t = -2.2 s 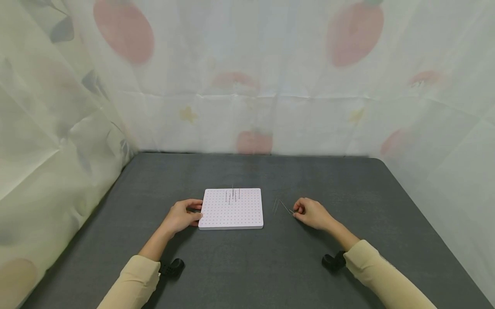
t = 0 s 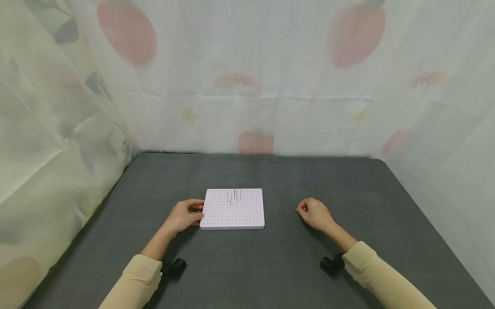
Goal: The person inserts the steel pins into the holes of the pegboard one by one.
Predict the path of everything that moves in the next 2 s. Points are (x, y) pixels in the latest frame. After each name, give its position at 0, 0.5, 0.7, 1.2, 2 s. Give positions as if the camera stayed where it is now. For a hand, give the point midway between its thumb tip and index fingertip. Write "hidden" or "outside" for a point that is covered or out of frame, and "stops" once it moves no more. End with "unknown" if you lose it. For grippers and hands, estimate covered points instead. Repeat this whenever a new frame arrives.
thin steel pin: (294, 209) (292, 202) (290, 199) (284, 197) (269, 194)
right hand: (293, 212) (290, 203) (288, 200) (281, 197) (266, 193)

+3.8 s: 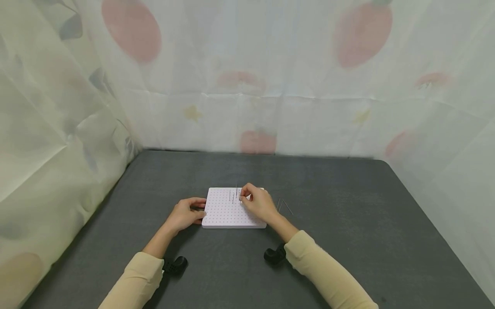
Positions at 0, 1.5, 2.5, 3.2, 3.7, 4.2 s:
right hand: (236, 198) (237, 198) (259, 195) (277, 196) (281, 203) (281, 206)

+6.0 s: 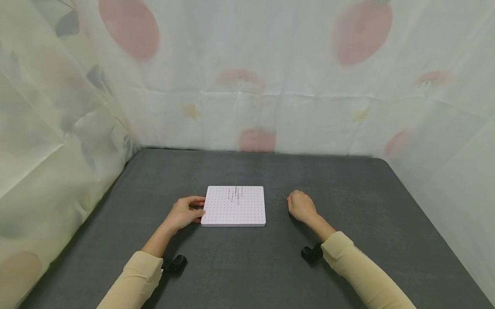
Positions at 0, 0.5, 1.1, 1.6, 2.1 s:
thin steel pin: (285, 198) (285, 195) (278, 192) (268, 193) hidden
right hand: (284, 201) (281, 198) (274, 193) (265, 192) unknown

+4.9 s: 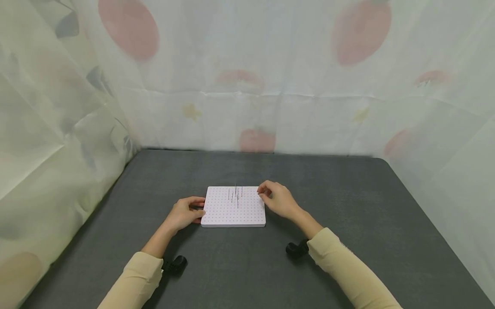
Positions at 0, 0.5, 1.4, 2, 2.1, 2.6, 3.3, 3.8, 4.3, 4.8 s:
thin steel pin: (279, 206) (279, 206) (279, 206) (279, 205) (280, 205) (281, 206) (281, 205) (279, 199) (272, 192) (263, 193)
right hand: (254, 195) (269, 196) (273, 206) (274, 208) (275, 208) (279, 209) (280, 206) (275, 199) (267, 193) (258, 192)

